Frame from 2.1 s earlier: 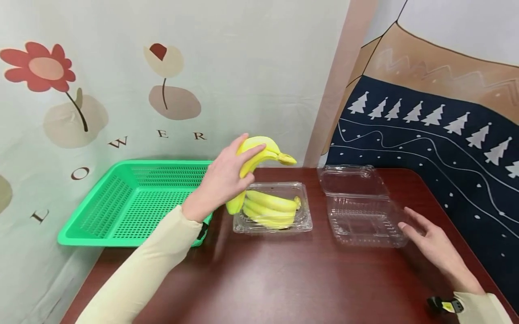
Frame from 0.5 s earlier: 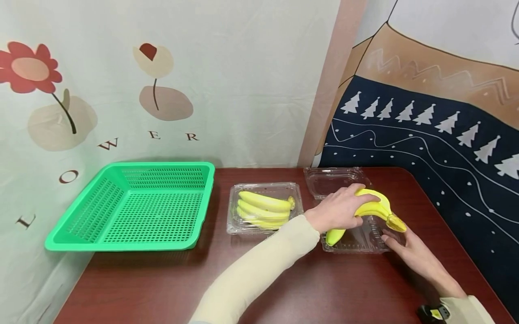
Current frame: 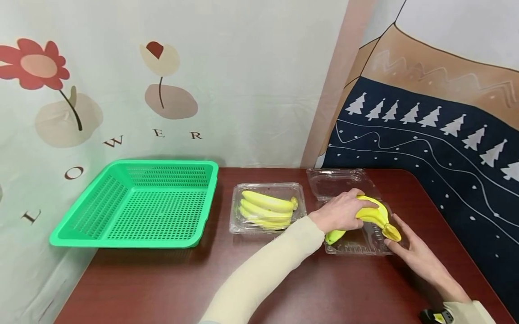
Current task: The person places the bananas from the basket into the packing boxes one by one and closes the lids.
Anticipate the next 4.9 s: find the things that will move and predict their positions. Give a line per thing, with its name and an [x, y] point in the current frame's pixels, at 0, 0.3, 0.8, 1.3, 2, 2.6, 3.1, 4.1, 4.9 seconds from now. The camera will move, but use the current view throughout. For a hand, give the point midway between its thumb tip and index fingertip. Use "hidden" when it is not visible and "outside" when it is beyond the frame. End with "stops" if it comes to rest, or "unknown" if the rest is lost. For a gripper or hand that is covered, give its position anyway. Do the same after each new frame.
clear plastic clamshell box: [351, 219] [351, 219] [351, 219] [351, 219] [351, 219] [351, 219] [351, 219] [357, 213] [364, 213]
left hand: [363, 217] [362, 219] [359, 221] [366, 226] [353, 204] [335, 191] [327, 189] [319, 186] [314, 176]
right hand: [382, 227] [380, 227] [380, 227] [381, 226] [382, 204] [374, 194] [370, 192] [375, 189] [399, 182]

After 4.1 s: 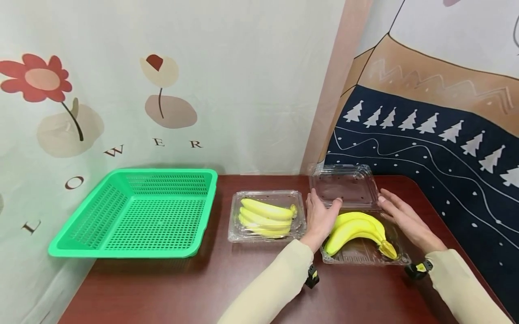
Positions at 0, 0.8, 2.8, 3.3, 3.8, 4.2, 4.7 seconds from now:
clear plastic clamshell box: [355, 221] [361, 220] [365, 233] stops
left hand: [318, 193] [313, 182] [328, 232] [328, 243] stops
right hand: [375, 195] [398, 188] unknown

